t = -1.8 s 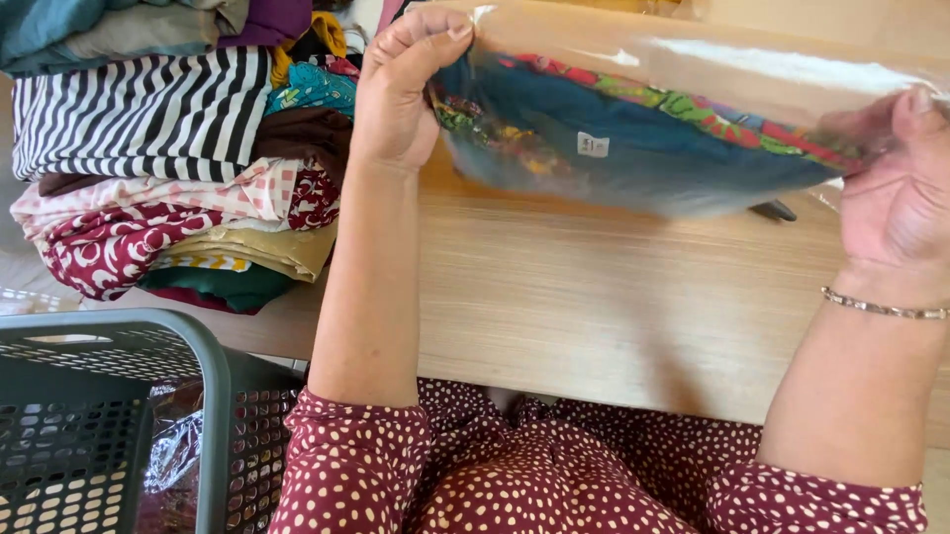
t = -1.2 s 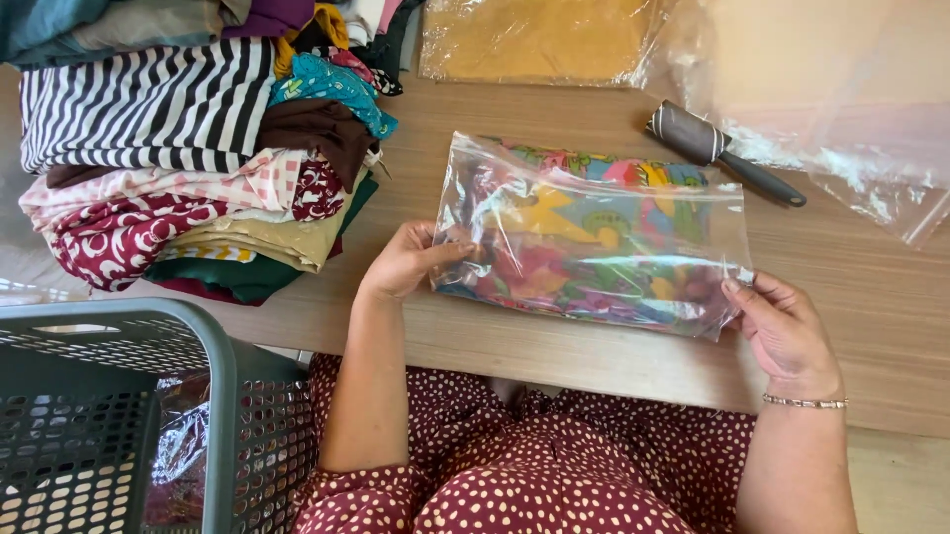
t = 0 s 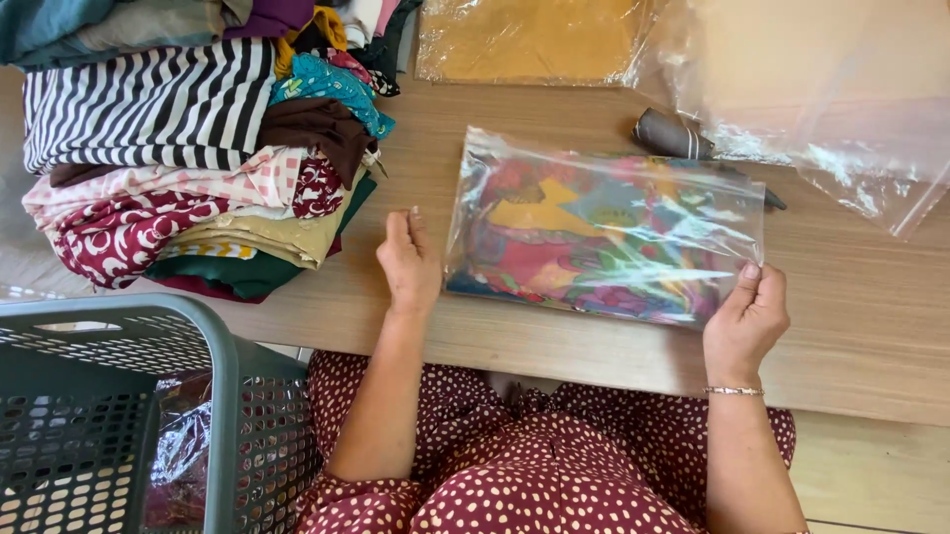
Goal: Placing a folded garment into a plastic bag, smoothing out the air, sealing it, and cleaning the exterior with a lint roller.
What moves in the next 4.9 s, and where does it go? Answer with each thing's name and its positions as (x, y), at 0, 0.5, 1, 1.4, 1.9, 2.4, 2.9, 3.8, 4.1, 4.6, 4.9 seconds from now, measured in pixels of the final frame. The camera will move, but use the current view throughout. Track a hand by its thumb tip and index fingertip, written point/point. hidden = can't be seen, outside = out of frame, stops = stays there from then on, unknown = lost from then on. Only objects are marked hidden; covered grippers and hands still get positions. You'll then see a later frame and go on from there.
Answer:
left hand: (420, 216)/(424, 232) (461, 233)/(458, 250) (464, 240)/(460, 253) (478, 225)/(469, 226) (501, 211)/(478, 191) (602, 229)/(598, 177) (600, 231)/(593, 184) (571, 197)/(566, 163) (565, 185)/(561, 181) (565, 187)/(564, 185) (566, 189)/(569, 188)
right hand: (756, 270)/(745, 270) (772, 275)/(762, 274) (735, 274)/(740, 277) (737, 253)/(741, 265) (718, 243)/(760, 227) (595, 248)/(636, 196) (597, 243)/(634, 195) (635, 211)/(655, 189) (614, 192)/(609, 170) (625, 188)/(629, 182) (622, 187)/(625, 184)

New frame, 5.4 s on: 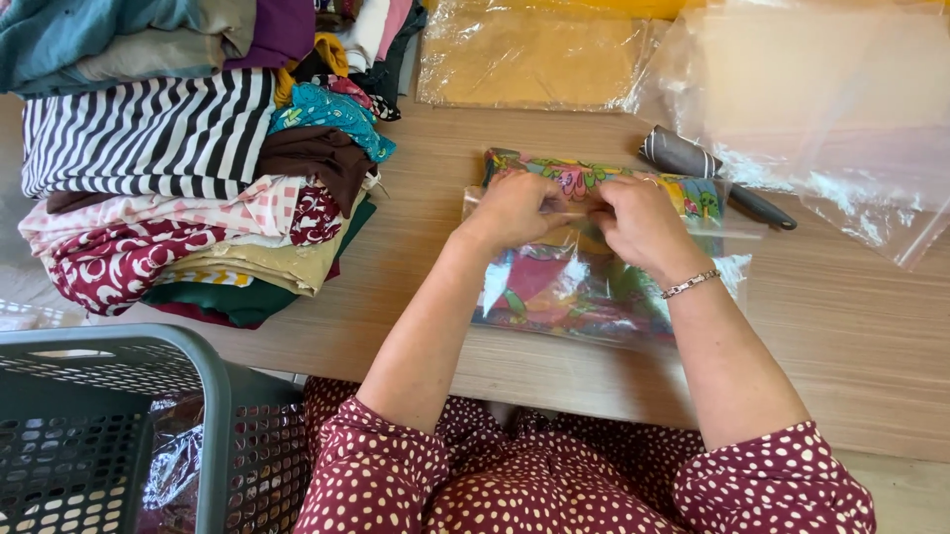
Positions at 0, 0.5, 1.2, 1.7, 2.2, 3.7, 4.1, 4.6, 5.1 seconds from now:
left hand: (562, 219)/(562, 212) (530, 213)/(528, 208) (528, 210)/(531, 197) (523, 208)/(522, 200) (525, 207)/(525, 205) (495, 181)/(493, 186) (494, 182)/(491, 186) (493, 184)/(490, 187) (486, 183)/(483, 187)
right hand: (600, 220)/(608, 214) (568, 227)/(575, 206) (540, 214)/(542, 204) (543, 218)/(549, 214) (540, 216)/(542, 212) (630, 226)/(628, 225) (635, 227)/(635, 223) (635, 230)/(634, 226) (655, 228)/(656, 219)

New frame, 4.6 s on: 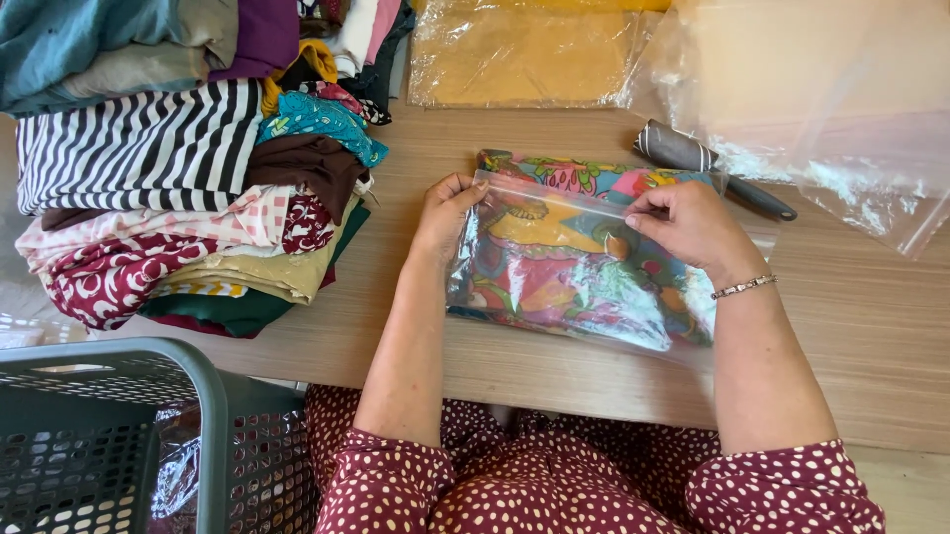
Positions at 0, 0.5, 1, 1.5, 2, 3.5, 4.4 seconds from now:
clear zip bag containing folded teal floral garment: (591, 252) (588, 248) (595, 251) (596, 248) (591, 220) (571, 270) (571, 267)
left hand: (486, 184)/(483, 187) (479, 184)/(476, 188) (481, 189)/(477, 199) (493, 179)/(485, 173) (433, 222)/(439, 220) (565, 284)/(541, 222) (569, 233)/(553, 195)
right hand: (630, 226)/(629, 222) (651, 224)/(652, 214) (706, 222)/(730, 231) (713, 211)/(720, 203) (744, 258)/(746, 247) (595, 314)/(634, 258) (581, 257)/(617, 211)

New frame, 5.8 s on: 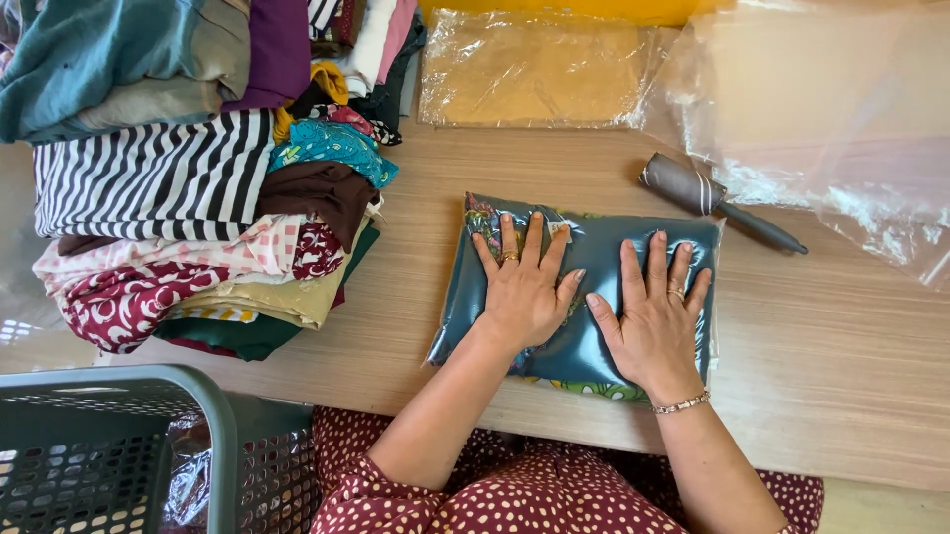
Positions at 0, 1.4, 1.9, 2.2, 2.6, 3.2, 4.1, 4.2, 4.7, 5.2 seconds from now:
clear zip bag containing folded teal floral garment: (579, 297) (586, 300) (583, 313) (584, 317) (584, 311) (548, 286) stops
gray lint roller: (717, 202) (717, 202) (717, 202) (717, 202) (717, 202) (691, 227) (591, 284) (656, 259) (592, 335) (566, 304)
left hand: (578, 272)/(562, 230) (491, 261)/(458, 262) (492, 272)/(485, 266) (488, 272)/(469, 268) (488, 269)/(463, 272) (485, 281)/(439, 244) (492, 289)/(477, 249) stops
right hand: (591, 296)/(626, 244) (669, 318)/(715, 299) (684, 329)/(698, 331) (686, 342)/(699, 334) (711, 287)/(733, 264) (697, 282)/(699, 265) (615, 321)/(616, 291) (666, 298)/(670, 273) (627, 383)/(620, 351) (601, 345)/(600, 315)

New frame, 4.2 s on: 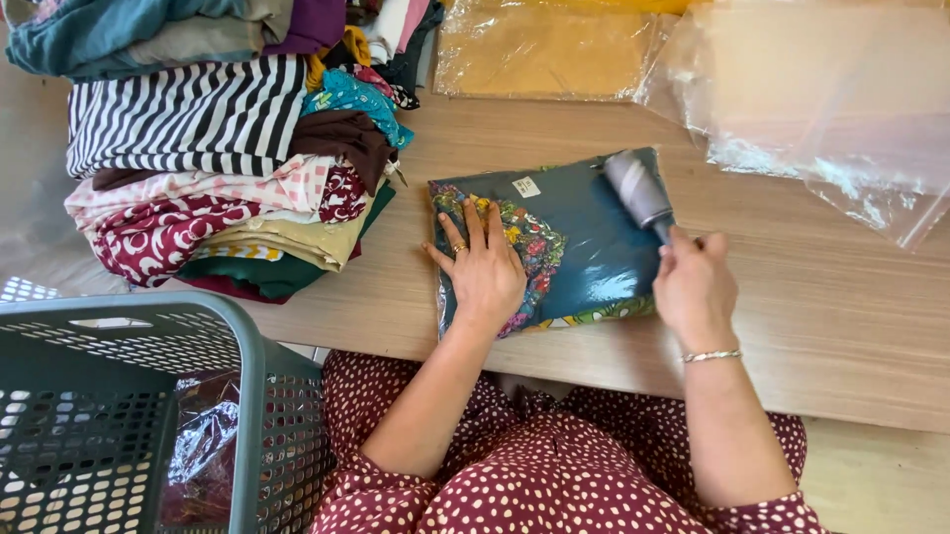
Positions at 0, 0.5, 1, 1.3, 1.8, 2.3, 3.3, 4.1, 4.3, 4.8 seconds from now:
gray lint roller: (656, 220) (597, 283) (574, 253) (671, 205) (668, 252) (599, 239) (521, 269) (692, 270) (560, 288) (690, 219)
left hand: (503, 246)/(491, 207) (502, 247)/(490, 208) (502, 247)/(491, 207) (504, 245)/(492, 206) (503, 249)/(491, 208) (495, 234)/(457, 199) (482, 249)/(442, 201) (510, 237)/(496, 202) (512, 236)/(489, 205) (539, 207)/(480, 189)
right hand: (664, 257)/(668, 236) (628, 328)/(622, 302) (605, 293)/(604, 266) (681, 239)/(684, 224) (674, 301)/(677, 274) (624, 278)/(621, 253) (557, 307)/(547, 276) (694, 317)/(700, 286) (597, 319)/(589, 294) (668, 249)/(692, 252)

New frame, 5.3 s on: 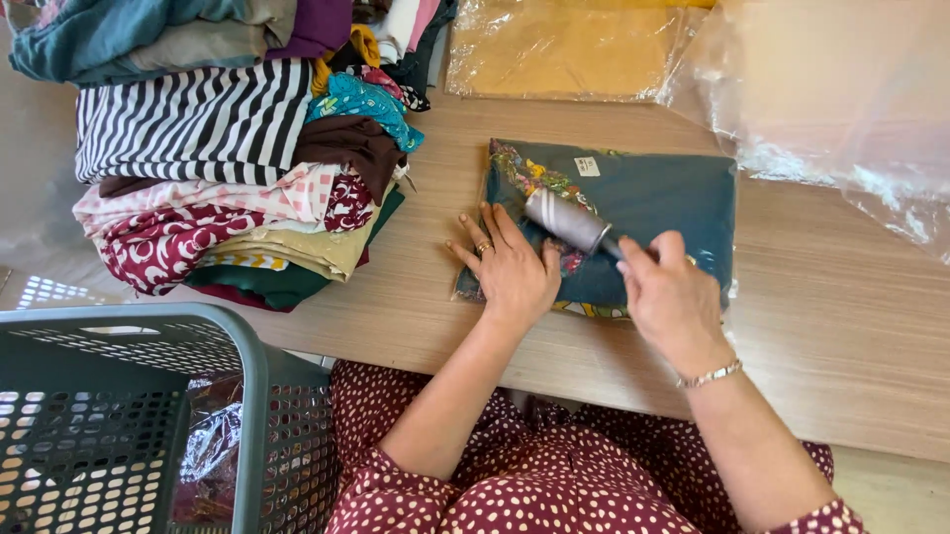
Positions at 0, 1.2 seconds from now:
gray lint roller: (600, 239) (597, 178)
right hand: (628, 263)/(628, 240) (601, 210)/(610, 196)

